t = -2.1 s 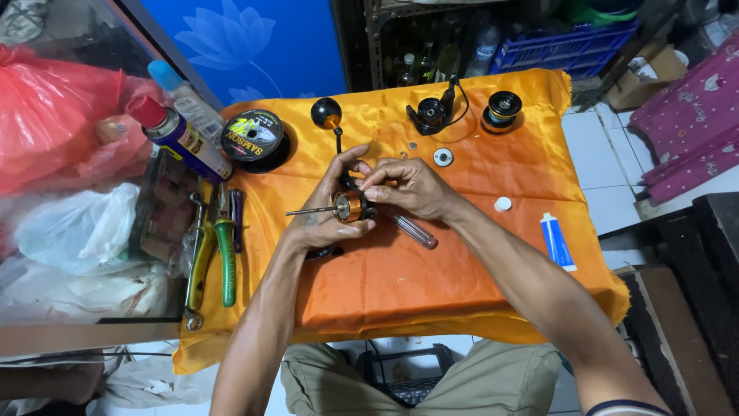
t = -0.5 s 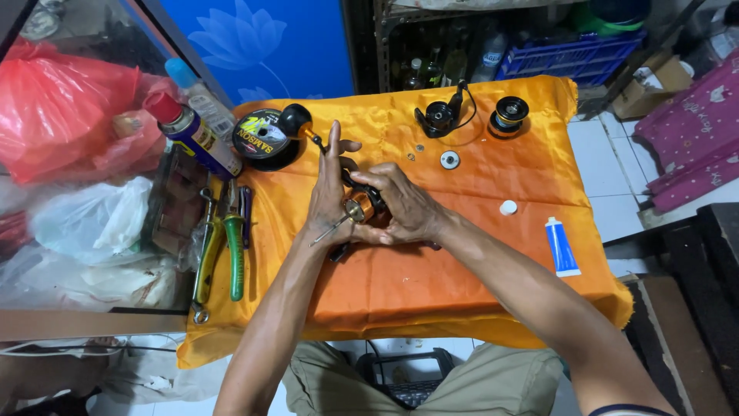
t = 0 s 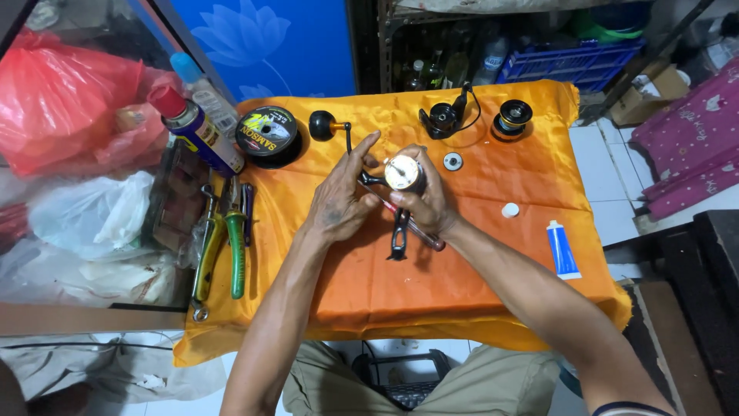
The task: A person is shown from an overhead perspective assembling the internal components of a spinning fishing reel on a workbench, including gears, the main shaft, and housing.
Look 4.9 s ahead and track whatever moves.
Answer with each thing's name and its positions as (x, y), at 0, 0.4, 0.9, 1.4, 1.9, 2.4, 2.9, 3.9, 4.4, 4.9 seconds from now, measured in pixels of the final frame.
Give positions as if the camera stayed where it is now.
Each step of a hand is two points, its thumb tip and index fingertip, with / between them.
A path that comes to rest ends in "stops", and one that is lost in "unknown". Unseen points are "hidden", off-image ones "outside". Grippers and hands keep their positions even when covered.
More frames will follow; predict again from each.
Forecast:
black and copper fishing reel body with crank handle: (404, 183) (413, 173) (438, 148) (437, 145) (405, 178) (433, 146) (419, 154) (424, 150) (445, 140) (426, 154)
left hand: (377, 203)/(374, 134) (379, 198)/(350, 122) (375, 220)/(366, 178) (377, 190)/(372, 187) (316, 93)/(321, 101) (366, 188)/(353, 167) (345, 124)/(345, 137) (346, 164)/(346, 154) (375, 175)/(365, 177) (360, 99)/(358, 104)
right hand: (392, 195)/(393, 161) (416, 179)/(398, 164) (431, 155)/(425, 142) (434, 147)/(422, 145) (397, 186)/(395, 176) (423, 148)/(420, 140) (407, 157)/(405, 149) (412, 153)/(412, 146) (428, 144)/(419, 147) (415, 155)/(410, 156)

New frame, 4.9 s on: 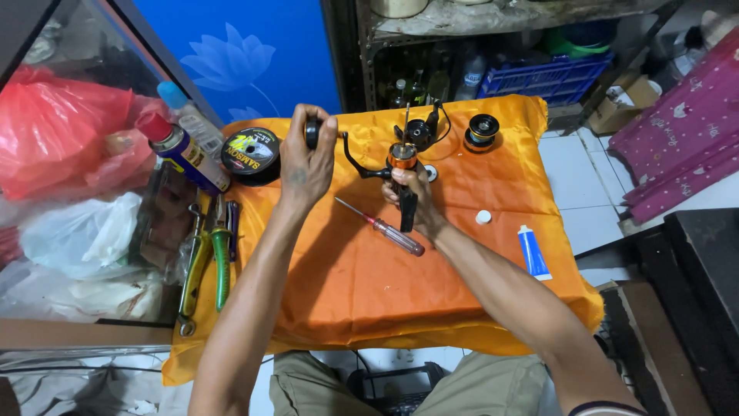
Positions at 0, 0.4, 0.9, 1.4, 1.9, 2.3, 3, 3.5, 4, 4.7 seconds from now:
black and copper fishing reel body with crank handle: (402, 168) (404, 164) (415, 155) (399, 169) (412, 155) (403, 163) (400, 171) (416, 154) (398, 164) (416, 153)
left hand: (333, 119)/(332, 124) (343, 158)/(333, 152) (352, 187)/(342, 202) (336, 119)/(324, 139) (351, 187)/(345, 207) (337, 109)/(331, 115) (335, 124)/(326, 131) (353, 186)/(343, 199) (340, 155)/(333, 159) (352, 188)/(346, 199)
right hand: (393, 169)/(390, 170) (394, 167)/(389, 167) (407, 157)/(402, 157) (389, 173)/(392, 155) (403, 156)/(405, 143) (392, 166)/(394, 155) (392, 177)/(391, 166) (411, 156)/(404, 153) (395, 164)/(395, 154) (403, 163)/(399, 160)

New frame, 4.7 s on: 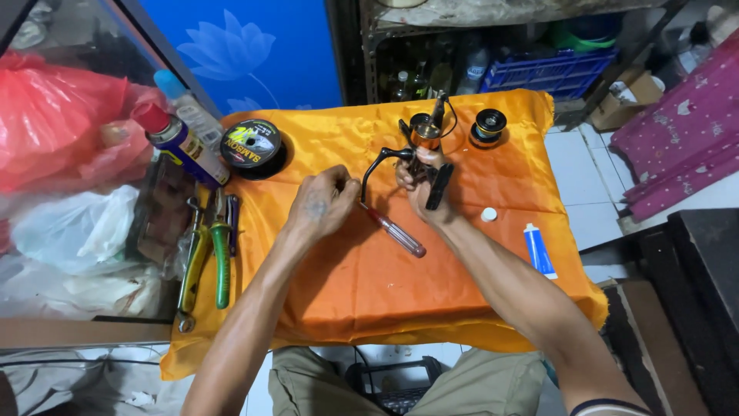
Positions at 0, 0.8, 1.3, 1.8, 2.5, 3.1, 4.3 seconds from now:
black and copper fishing reel body with crank handle: (423, 150) (427, 152) (373, 207) (412, 165) (395, 183) stops
left hand: (356, 186)/(350, 196) (377, 197)/(367, 199) (281, 138)/(310, 149) (320, 177)/(331, 177) (324, 133)/(321, 124) (372, 232)/(367, 226) (342, 121)/(327, 100)
right hand: (408, 161)/(404, 157) (420, 155)/(411, 156) (362, 219)/(355, 189) (398, 167)/(400, 159) (387, 192)/(385, 181) (386, 183)/(378, 178) (387, 187)/(384, 182)

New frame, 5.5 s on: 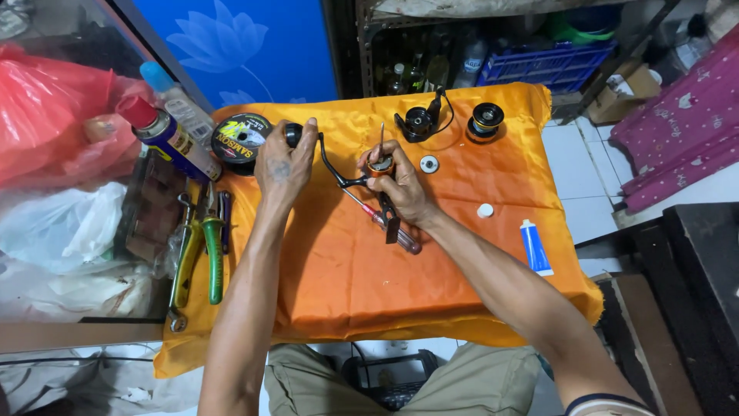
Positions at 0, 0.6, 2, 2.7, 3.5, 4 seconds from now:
black and copper fishing reel body with crank handle: (381, 177) (392, 185) (410, 169) (409, 170) (407, 171) (404, 174)
left hand: (308, 120)/(296, 143) (328, 161)/(314, 181) (363, 213)/(341, 217) (356, 210)/(344, 217) (352, 220)/(338, 211) (359, 206)/(367, 199)
right hand: (367, 178)/(374, 157) (391, 142)/(383, 160) (413, 137)/(413, 136) (414, 139)/(413, 138) (416, 140)/(411, 141) (419, 135)/(403, 138)

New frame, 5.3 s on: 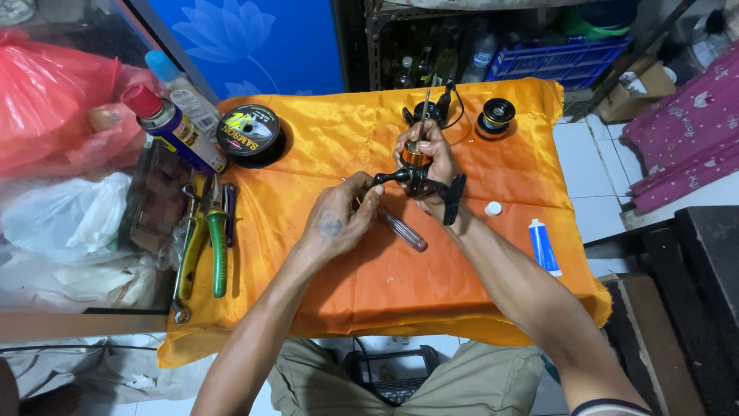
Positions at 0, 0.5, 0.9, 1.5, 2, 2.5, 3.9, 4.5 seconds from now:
black and copper fishing reel body with crank handle: (415, 172) (414, 173) (413, 174) (405, 184) (416, 174) (410, 175) (373, 163) (323, 149)
left hand: (379, 193)/(377, 202) (372, 186)/(371, 180) (375, 190)/(375, 193) (368, 186)/(377, 203) (369, 191)/(371, 184) (365, 193)/(362, 183) (331, 130)/(373, 125) (302, 123)/(318, 128)
right hand: (420, 140)/(415, 136) (421, 143)/(414, 143) (419, 147)/(417, 143) (414, 166)/(402, 161) (442, 141)/(399, 143) (435, 133)/(386, 158) (397, 178)/(385, 136) (463, 122)/(472, 102)

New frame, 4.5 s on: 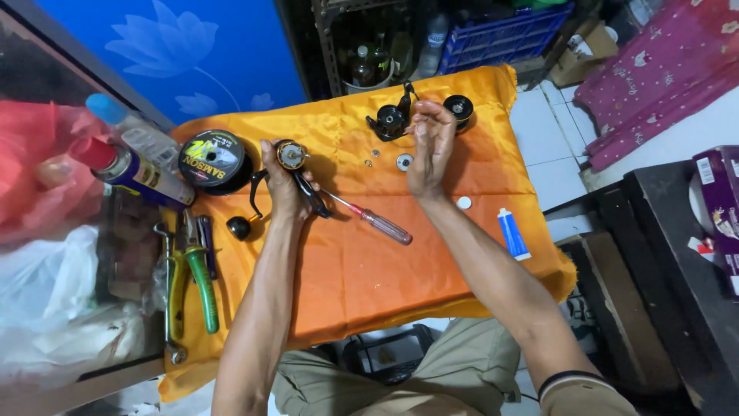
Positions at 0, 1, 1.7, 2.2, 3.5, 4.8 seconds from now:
black and copper fishing reel body with crank handle: (291, 163) (287, 159) (298, 158) (294, 157) (287, 161) (243, 171)
black reel rotor with bail wire: (390, 120) (390, 120) (389, 123) (394, 97) (404, 149) (420, 208)
screwdriver with translucent red handle: (379, 223) (379, 223) (379, 223) (379, 223) (379, 223) (354, 208)
left hand: (265, 143)/(283, 143) (257, 145)/(284, 131) (271, 149)/(292, 140) (267, 149)/(289, 141) (264, 148)/(303, 165) (198, 155)/(270, 175)
right hand: (422, 126)/(428, 104) (426, 109)/(433, 98) (398, 132)/(379, 112) (402, 112)/(382, 81) (397, 176)/(401, 144) (362, 219)/(350, 200)

